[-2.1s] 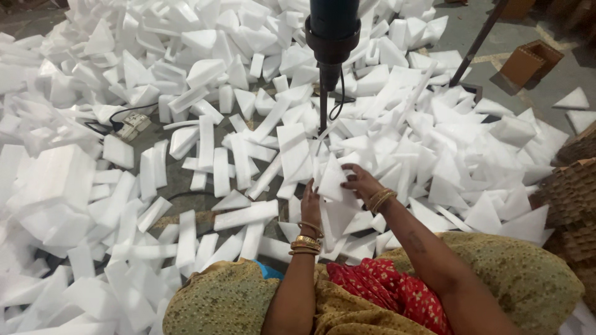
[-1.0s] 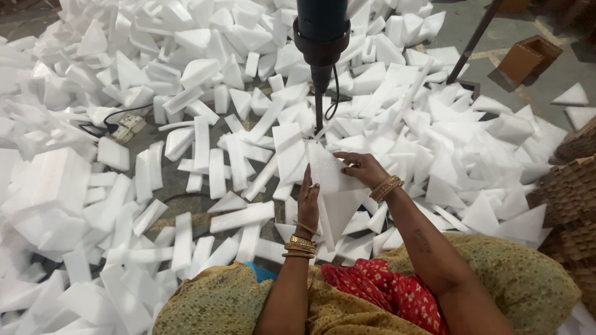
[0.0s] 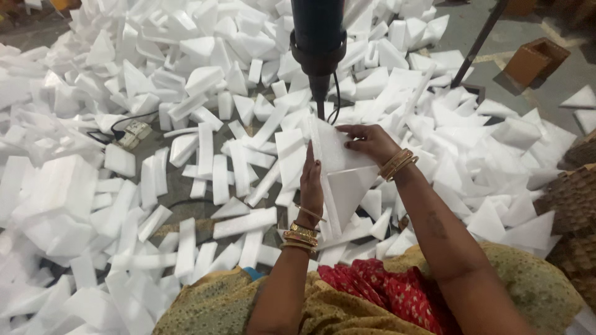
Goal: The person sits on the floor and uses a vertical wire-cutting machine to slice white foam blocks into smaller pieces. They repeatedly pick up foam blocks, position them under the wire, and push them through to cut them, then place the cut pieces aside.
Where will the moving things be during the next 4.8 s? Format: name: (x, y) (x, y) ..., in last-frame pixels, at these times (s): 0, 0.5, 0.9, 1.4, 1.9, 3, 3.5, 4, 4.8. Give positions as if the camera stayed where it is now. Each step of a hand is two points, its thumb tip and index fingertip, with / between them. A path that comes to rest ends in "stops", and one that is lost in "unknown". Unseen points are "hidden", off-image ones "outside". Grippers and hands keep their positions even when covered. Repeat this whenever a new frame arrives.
white foam strip with triangular fin: (332, 183) (327, 200) (165, 205) hidden hidden hidden hidden hidden hidden
white foam triangle: (340, 152) (334, 169) (156, 176) hidden hidden hidden hidden hidden hidden
long white foam strip: (245, 223) (245, 223) (245, 223) (245, 223) (245, 223) (315, 205) (325, 210) (325, 172) (322, 216)
white foam triangle: hidden hidden hidden hidden hidden (345, 175) (350, 178) (343, 148) (334, 185)
left hand: (317, 164)/(311, 143) (313, 180)/(306, 161) (132, 195)/(135, 195) (147, 191)/(156, 195) (272, 222)/(254, 220) (300, 168)/(295, 151) (312, 160)/(308, 145) (305, 130)/(322, 123) (302, 170)/(304, 156)
right hand: (348, 148)/(339, 130) (336, 164)/(327, 147) (376, 181)/(352, 172) (385, 229)/(384, 217) (362, 221)/(370, 214) (339, 170)/(333, 145) (337, 169)/(329, 148) (334, 135)/(328, 121) (327, 175)/(320, 158)

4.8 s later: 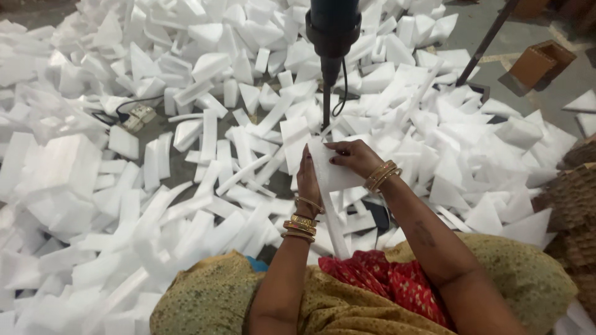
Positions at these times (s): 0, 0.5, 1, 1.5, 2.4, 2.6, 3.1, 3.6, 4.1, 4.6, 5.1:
long white foam strip: (328, 200) (303, 172) (282, 181) (293, 184) (309, 184) (310, 186) (303, 184) (311, 187) (322, 182) (328, 149) (328, 188)
white foam triangle: (339, 172) (320, 177) (305, 187) (314, 198) (331, 195) (332, 196) (323, 201) (332, 202) (344, 199) (355, 153) (348, 201)
white foam triangle: hidden hidden hidden hidden (325, 156) (327, 157) (329, 158) (333, 161) (343, 158) (347, 113) (346, 158)
left hand: (308, 157)/(310, 143) (290, 165)/(288, 161) (275, 168)/(266, 162) (288, 172)/(284, 163) (307, 167)/(297, 145) (309, 167)/(297, 144) (298, 167)/(296, 144) (307, 168)/(306, 147) (316, 166)/(313, 142) (315, 112)/(325, 98) (322, 165)/(317, 145)
right hand: (333, 162)/(326, 145) (325, 172)/(320, 157) (345, 178)/(341, 172) (336, 203)/(335, 197) (336, 154)/(328, 138) (337, 155)/(329, 140) (345, 158)/(337, 151) (339, 160)/(332, 137) (347, 156)/(339, 137) (353, 108)/(344, 88) (349, 154)/(337, 132)

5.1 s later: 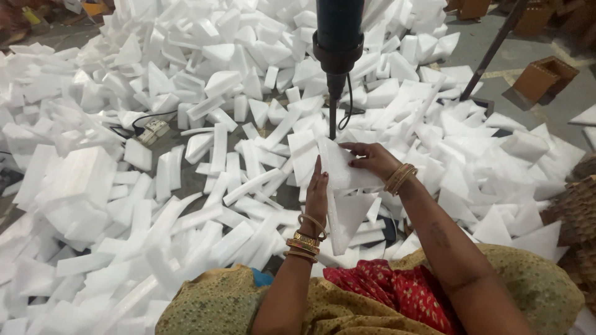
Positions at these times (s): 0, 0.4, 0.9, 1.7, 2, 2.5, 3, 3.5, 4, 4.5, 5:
long white foam strip: (331, 197) (323, 197) (6, 252) hidden hidden hidden hidden hidden hidden hidden hidden
white foam triangle: (348, 170) (342, 172) outside hidden hidden hidden hidden hidden hidden hidden hidden
long white foam strip: hidden hidden hidden (320, 249) (320, 249) (341, 236) (316, 213) (318, 215) (319, 208) (333, 211) (344, 187)
white foam triangle: hidden hidden hidden hidden hidden hidden hidden hidden (335, 175) (346, 180) (354, 169)
left hand: (325, 176)/(321, 157) (326, 179)/(313, 157) (11, 244)/(9, 266) (294, 217)/(282, 216) (316, 256)/(305, 232) (334, 257)/(327, 233) (308, 203)/(316, 201) (300, 193)/(317, 196) (311, 181)/(297, 161) (325, 181)/(310, 158) (326, 166)/(325, 150)
right hand: (351, 166)/(340, 145) (344, 166)/(335, 148) (385, 188)/(372, 177) (378, 249)/(379, 227) (387, 254)/(393, 242) (369, 202)/(370, 197) (352, 221)/(346, 202) (356, 215)/(348, 202) (339, 169)/(328, 147) (347, 169)/(335, 149) (357, 163)/(346, 144)

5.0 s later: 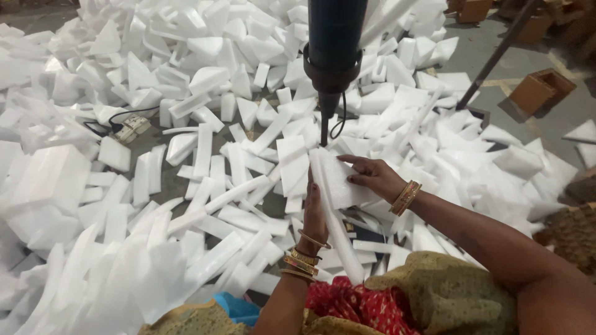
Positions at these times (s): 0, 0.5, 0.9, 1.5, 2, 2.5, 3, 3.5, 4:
long white foam strip: (333, 219) (333, 164) (338, 211) (327, 197) (309, 210) (309, 212) (297, 198) (303, 201) (330, 202)
white foam triangle: (346, 186) (347, 140) (349, 189) (342, 212) (332, 218) (331, 227) (317, 229) (317, 236) (348, 230)
left hand: (316, 183)/(315, 163) (310, 135)/(317, 121) (318, 185)/(316, 166) (313, 195)/(309, 182) (293, 202)/(291, 193) (300, 203)/(291, 191) (292, 203)/(282, 191) (298, 210)/(289, 197) (323, 199)/(316, 186)
right hand: (349, 180)/(339, 158) (348, 130)/(340, 111) (350, 182)/(339, 160) (355, 207)/(350, 200) (380, 245)/(376, 229) (378, 187)/(373, 176) (411, 175)/(422, 157) (399, 179)/(406, 172) (385, 166)/(381, 162)

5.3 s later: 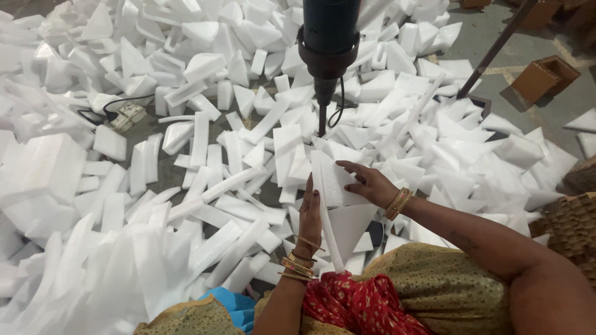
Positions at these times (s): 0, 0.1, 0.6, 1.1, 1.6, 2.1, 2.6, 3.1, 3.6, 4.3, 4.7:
long white foam strip: (325, 212) (326, 211) (324, 165) (323, 205) (299, 223) hidden hidden hidden hidden hidden hidden
white foam triangle: (349, 226) (350, 225) (347, 177) (348, 214) (323, 226) hidden hidden hidden hidden hidden hidden
white foam triangle: (341, 185) (341, 184) (345, 133) (337, 172) (317, 183) hidden hidden hidden hidden hidden hidden
long white foam strip: hidden hidden hidden hidden hidden hidden hidden (236, 235) (281, 230) (314, 216) (324, 223)
white foam triangle: hidden hidden hidden hidden hidden hidden hidden hidden (451, 204) (351, 187) (333, 186)
left hand: (316, 192)/(313, 175) (316, 190)/(314, 173) (311, 131)/(317, 118) (315, 181)/(308, 160) (293, 189)/(282, 171) (78, 210)/(90, 200) (269, 225)/(255, 219) (234, 240)/(215, 222) (282, 241)/(266, 227) (294, 185)/(308, 184) (309, 190)/(300, 177)
right hand: (348, 189)/(338, 162) (348, 187)/(339, 161) (347, 132)/(338, 108) (344, 171)/(331, 147) (329, 183)/(319, 162) (338, 195)/(331, 188) (416, 199)/(411, 184) (455, 237)/(451, 209) (475, 248)/(468, 237) (374, 171)/(372, 168) (342, 185)/(340, 170)

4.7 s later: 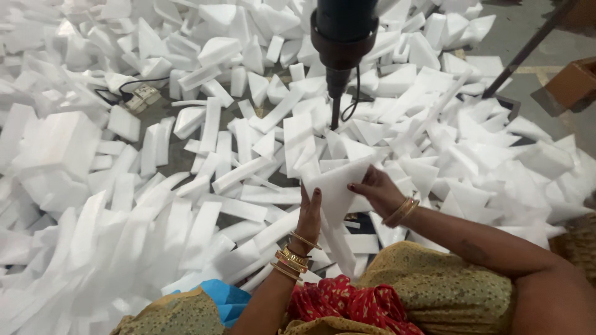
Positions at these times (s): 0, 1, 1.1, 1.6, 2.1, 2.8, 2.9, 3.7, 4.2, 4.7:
long white foam strip: (329, 221) (323, 219) (325, 217) (330, 175) (328, 191) (314, 199) (313, 199) (295, 205) (297, 208) (304, 214)
white foam triangle: (341, 184) (343, 197) (345, 196) (348, 144) (349, 162) (334, 201) (330, 212) (324, 216) (322, 218) (330, 224)
white foam triangle: hidden hidden hidden hidden hidden hidden hidden hidden (368, 183) (345, 172)
left hand: (316, 188)/(308, 172) (315, 184)/(311, 165) (317, 182)/(313, 162) (312, 125)/(332, 118) (311, 145)/(316, 126) (299, 179)/(298, 168) (298, 180)/(303, 169) (281, 180)/(282, 165) (288, 179)/(285, 166) (299, 179)/(295, 161)
right hand: (351, 185)/(350, 170) (341, 187)/(335, 168) (342, 186)/(336, 166) (346, 126)/(339, 111) (349, 147)/(342, 126) (340, 196)/(336, 183) (342, 209)/(337, 204) (380, 251)/(376, 223) (373, 191)/(371, 181) (363, 182)/(360, 161)

